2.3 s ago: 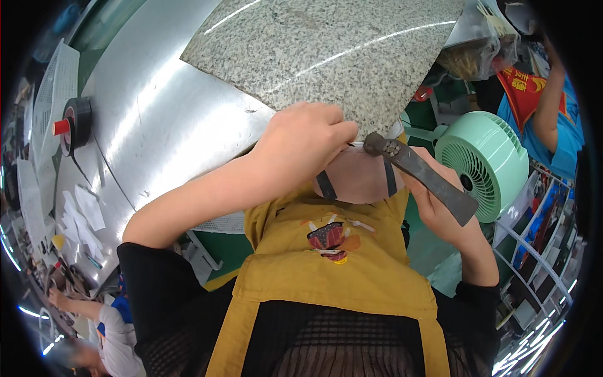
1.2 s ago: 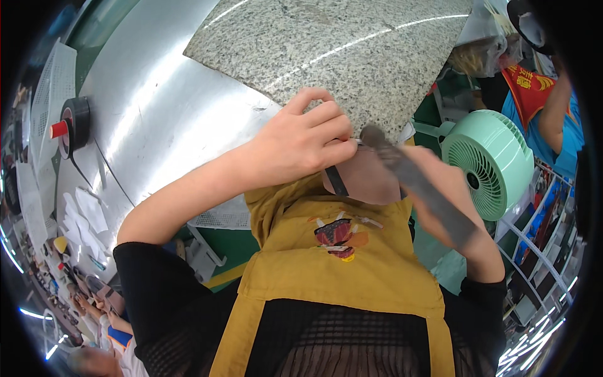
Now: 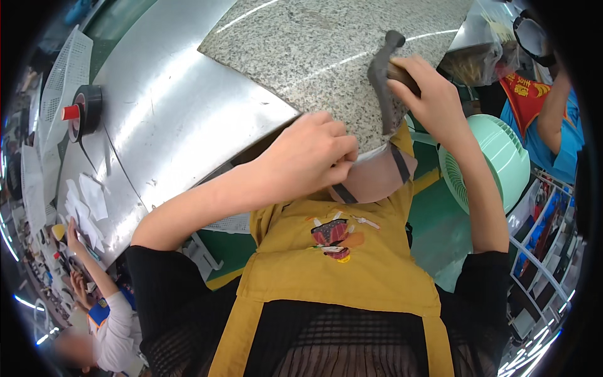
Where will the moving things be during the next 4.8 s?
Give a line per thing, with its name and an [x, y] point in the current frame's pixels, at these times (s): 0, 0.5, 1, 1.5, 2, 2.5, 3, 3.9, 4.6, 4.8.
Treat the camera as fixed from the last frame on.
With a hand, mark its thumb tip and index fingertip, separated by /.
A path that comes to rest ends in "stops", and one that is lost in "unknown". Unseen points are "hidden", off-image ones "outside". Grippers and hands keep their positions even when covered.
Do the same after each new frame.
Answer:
hammer with dark metal head and wooden handle: [384, 72] [381, 71] [381, 71] [379, 70] [441, 137] [427, 152] [417, 161] [413, 159] [418, 159] [425, 152]
pinkish-brown shoe upper with black strips: [371, 175] [376, 202] [375, 165] [376, 161] [383, 160] [381, 165] [373, 165] stops
left hand: [340, 162]/[345, 154] [356, 177]/[358, 168] [358, 141]/[361, 135] [346, 151]/[367, 137] [352, 147]/[368, 140] [349, 153]/[367, 139] [346, 148]/[358, 137] [341, 157]/[361, 139] [340, 151]/[353, 142] [340, 152]/[352, 144]
right hand: [397, 85]/[396, 64] [382, 192]/[382, 179] [391, 141]/[395, 132] [407, 104]/[413, 88] [425, 151]/[418, 127] [416, 173]/[408, 136] [408, 167]/[398, 137] [406, 168]/[394, 139] [406, 165]/[396, 143] [406, 173]/[395, 139]

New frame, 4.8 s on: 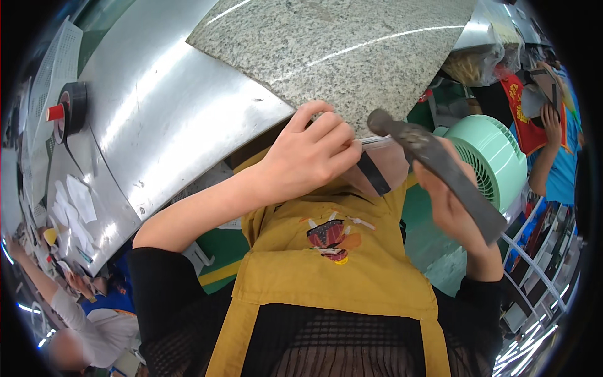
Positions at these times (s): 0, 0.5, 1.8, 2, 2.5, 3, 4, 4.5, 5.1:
hammer with dark metal head and wooden handle: [433, 158] [422, 164] [435, 138] [399, 70] [388, 52] [388, 52] [388, 52] [388, 52] [379, 43]
pinkish-brown shoe upper with black strips: [375, 167] [371, 168] [364, 162] [364, 161] [367, 171] [378, 161] [383, 160] [378, 161] [369, 162]
left hand: [340, 152]/[354, 143] [334, 149]/[346, 143] [357, 133]/[356, 126] [360, 135]/[359, 128] [371, 140]/[370, 135] [374, 153]/[373, 143] [373, 151]/[373, 140] [373, 149]/[373, 139] [359, 139]/[362, 130]
right hand: [410, 178]/[402, 142] [409, 176]/[396, 146] [421, 144]/[418, 124] [404, 88]/[408, 67] outside outside outside outside [384, 52]/[388, 33]

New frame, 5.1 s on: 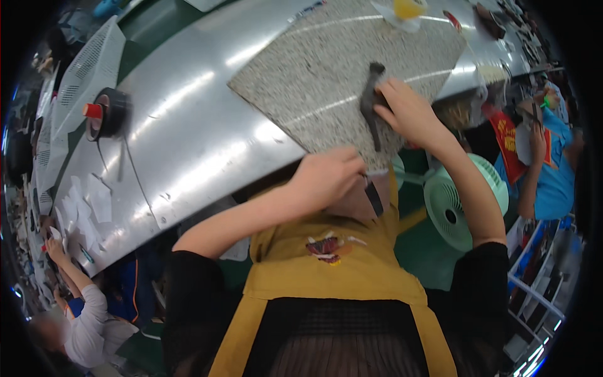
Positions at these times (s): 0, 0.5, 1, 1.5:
hammer with dark metal head and wooden handle: [373, 102] [430, 176] [400, 194] [419, 173]
left hand: [355, 179]/[357, 173] [341, 183]/[355, 175] [338, 181]/[351, 172] [333, 184]/[349, 178]
right hand: [378, 108]/[381, 92] [416, 179]/[409, 168] [396, 201]/[387, 181] [397, 190]/[390, 178]

